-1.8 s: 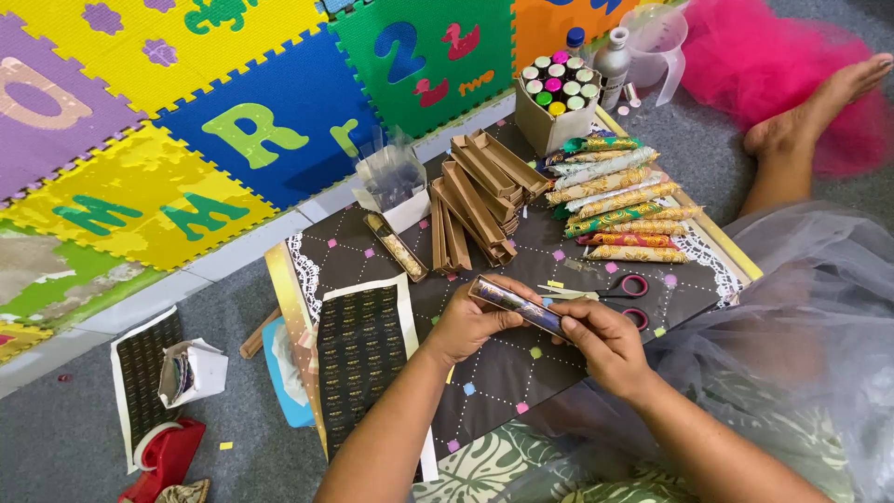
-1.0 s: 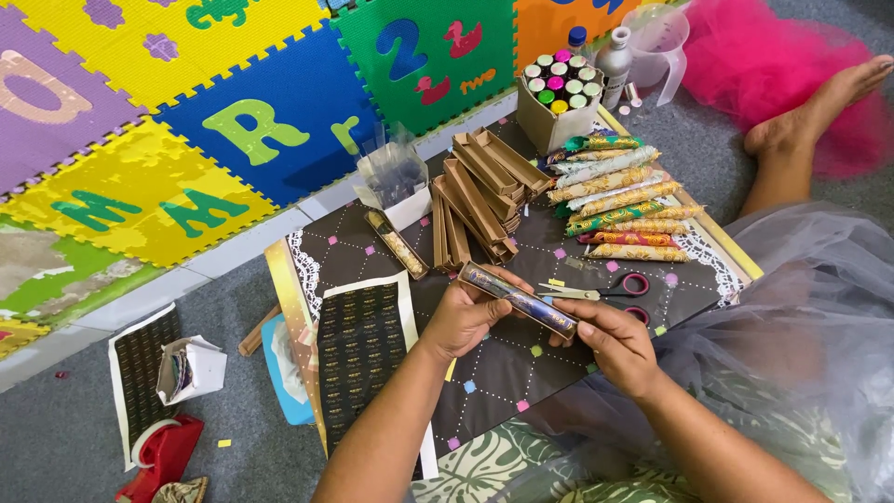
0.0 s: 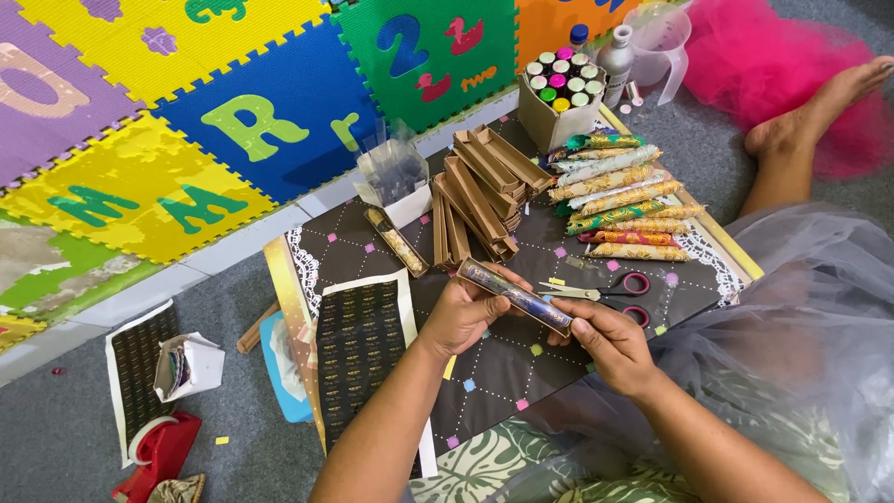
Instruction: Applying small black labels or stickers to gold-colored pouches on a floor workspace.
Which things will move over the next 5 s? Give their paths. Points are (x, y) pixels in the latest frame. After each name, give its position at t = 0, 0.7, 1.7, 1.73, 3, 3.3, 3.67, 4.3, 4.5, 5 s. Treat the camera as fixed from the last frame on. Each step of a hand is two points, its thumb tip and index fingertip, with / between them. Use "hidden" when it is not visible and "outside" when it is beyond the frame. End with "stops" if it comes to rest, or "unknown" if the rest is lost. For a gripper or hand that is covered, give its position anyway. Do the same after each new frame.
left hand: (510, 299)/(515, 280) (509, 298)/(514, 276) (509, 296)/(513, 275) (509, 295)/(513, 275) (529, 314)/(531, 289) (533, 315)/(532, 289) (536, 317)/(535, 290) (501, 291)/(508, 277) stops
right hand: (574, 322)/(552, 306) (571, 322)/(551, 307) (570, 320)/(550, 305) (571, 319)/(551, 304) (539, 337)/(530, 299) (536, 332)/(528, 299) (538, 330)/(536, 303) (546, 345)/(560, 309) (548, 346)/(560, 319) (551, 345)/(560, 310)

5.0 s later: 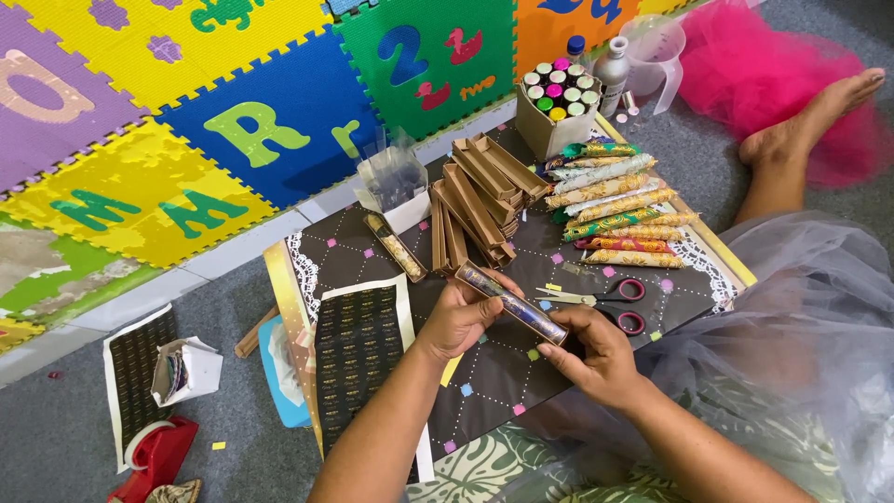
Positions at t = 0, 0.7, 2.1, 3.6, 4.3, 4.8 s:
clear-covered box with blue cone: (511, 303) (512, 308) (353, 290) (375, 223) (385, 248) (385, 248)
left hand: (504, 297)/(511, 283) (521, 320)/(520, 295) (554, 340)/(549, 337) (540, 331)/(549, 333) (541, 319)/(552, 311) (539, 314)/(537, 297)
right hand: (547, 348)/(557, 313) (539, 338)/(539, 315) (384, 309)/(377, 283) (393, 250)/(394, 231) (530, 263)/(525, 243) (547, 276)/(533, 264)

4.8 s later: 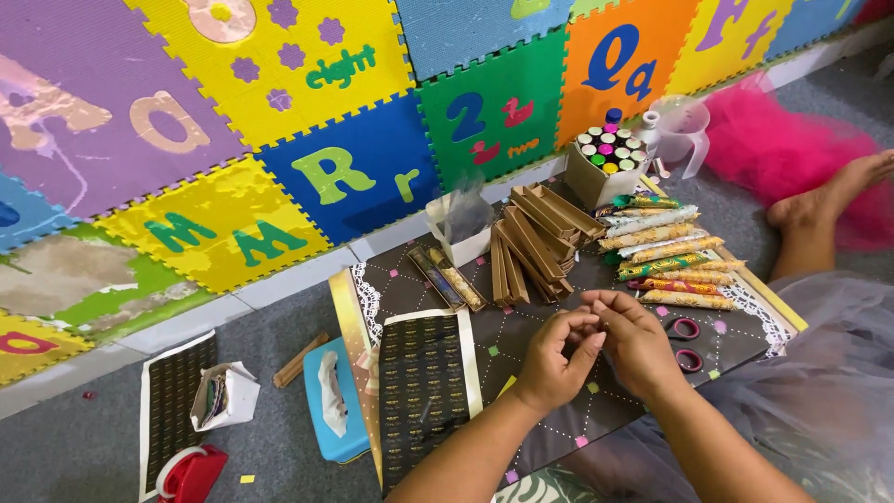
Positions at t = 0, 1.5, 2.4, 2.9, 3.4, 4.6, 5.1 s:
narrow brown cardboard tray: hidden (544, 257) (600, 352) (614, 368) (620, 363) (632, 363) (626, 366)
left hand: (601, 334)/(598, 319) (562, 310)/(566, 338) (518, 291)/(533, 313) (563, 340)/(579, 313) (603, 386)/(602, 339) (581, 353)/(584, 344) (583, 358)/(586, 347)
right hand: (600, 306)/(585, 295) (563, 291)/(559, 274) (647, 396)/(639, 379) (651, 385)/(653, 340) (653, 376)/(653, 339) (673, 385)/(671, 344) (668, 379)/(666, 342)

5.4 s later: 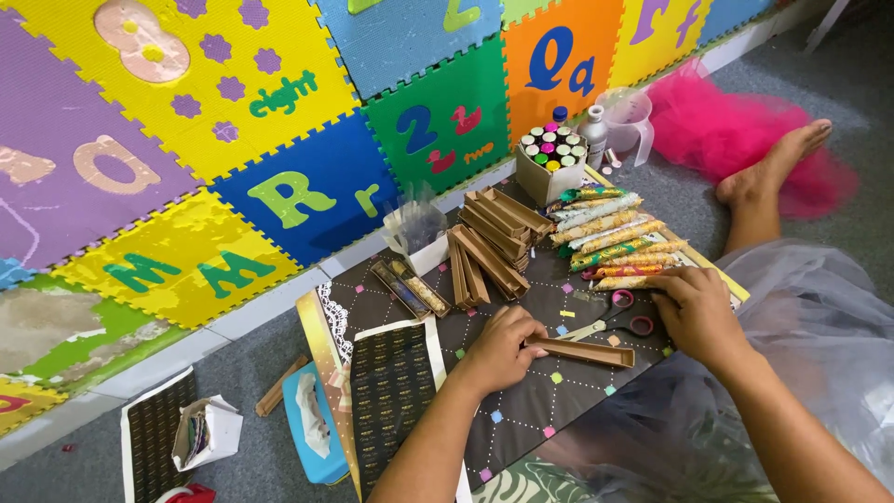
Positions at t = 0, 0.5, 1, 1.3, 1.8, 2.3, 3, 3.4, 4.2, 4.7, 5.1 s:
gold patterned cone pouch: (633, 282) (634, 284) (649, 296) (657, 298) (664, 303) (666, 303) (567, 343) (564, 343) (566, 344) (584, 348) (572, 344)
left hand: (542, 351)/(544, 341) (542, 352)/(544, 341) (541, 352)/(543, 339) (540, 352)/(543, 339) (538, 353)/(542, 340) (535, 353)/(543, 340) (538, 353)/(544, 309) (540, 352)/(544, 308) (539, 356)/(545, 311) (540, 355)/(545, 334) (541, 354)/(547, 335)
right hand: (656, 295)/(647, 280) (653, 288)/(657, 281) (673, 318)/(665, 302) (680, 321)/(666, 297) (676, 313)/(672, 301) (681, 315)/(675, 309) (583, 354)/(578, 350) (584, 353)/(573, 349) (586, 353)/(587, 357) (649, 326)/(629, 329) (581, 367)/(579, 353)

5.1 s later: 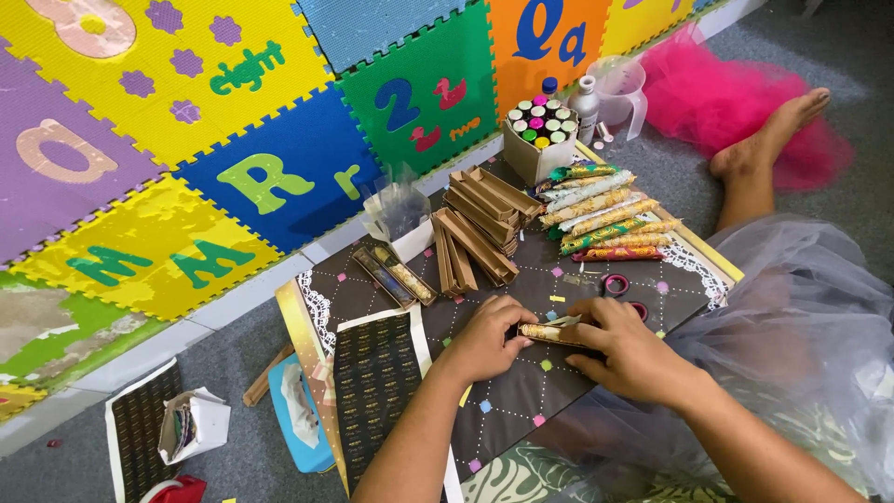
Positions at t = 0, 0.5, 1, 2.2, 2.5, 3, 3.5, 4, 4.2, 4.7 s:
narrow brown cardboard tray: (563, 341) (558, 340) (557, 340) (545, 332) (543, 335) (565, 340) stops
gold patterned cone pouch: (560, 334) (555, 333) (554, 335) (542, 326) (538, 329) (563, 335) stops
right hand: (569, 357)/(568, 343) (567, 351)/(574, 342) (568, 349)/(578, 345) (538, 371)/(531, 333) (541, 373)/(534, 337) (591, 360)/(584, 326) (589, 354)/(587, 347) (587, 351)/(580, 347) (587, 351)/(580, 346) (588, 357)/(589, 340)

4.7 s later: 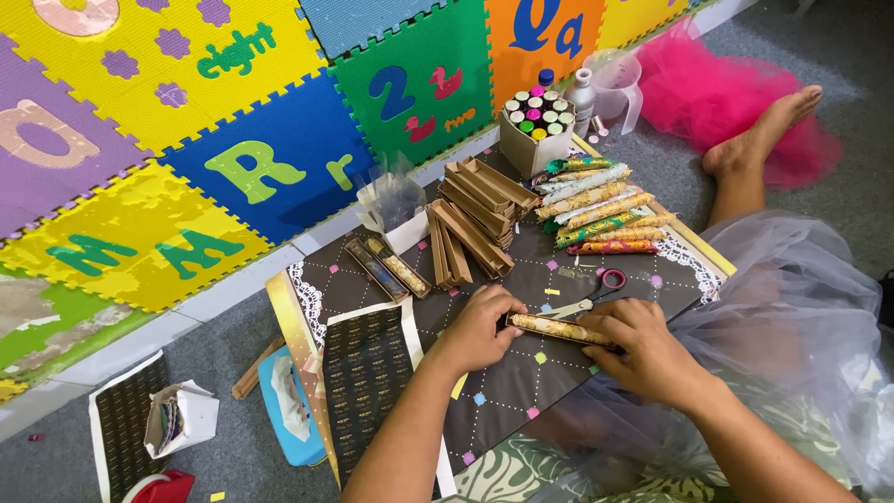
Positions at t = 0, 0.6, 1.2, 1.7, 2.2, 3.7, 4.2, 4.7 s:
narrow brown cardboard tray: (562, 334) (556, 334) (554, 331) (556, 328) (552, 322) stops
black label sheet with white border: (372, 388) (372, 388) (372, 388) (372, 388) (372, 388) (405, 412) (354, 392) (354, 337)
left hand: (518, 333)/(523, 315) (518, 338)/(523, 316) (524, 337)/(523, 320) (538, 329)/(530, 301) (394, 262)/(416, 259) (412, 373)/(365, 342) (365, 369)/(312, 350) (363, 310)/(316, 290)
right hand: (586, 349)/(586, 333) (580, 344)/(583, 330) (579, 341)/(584, 310) (575, 343)/(586, 305) (575, 340)/(586, 299) stops

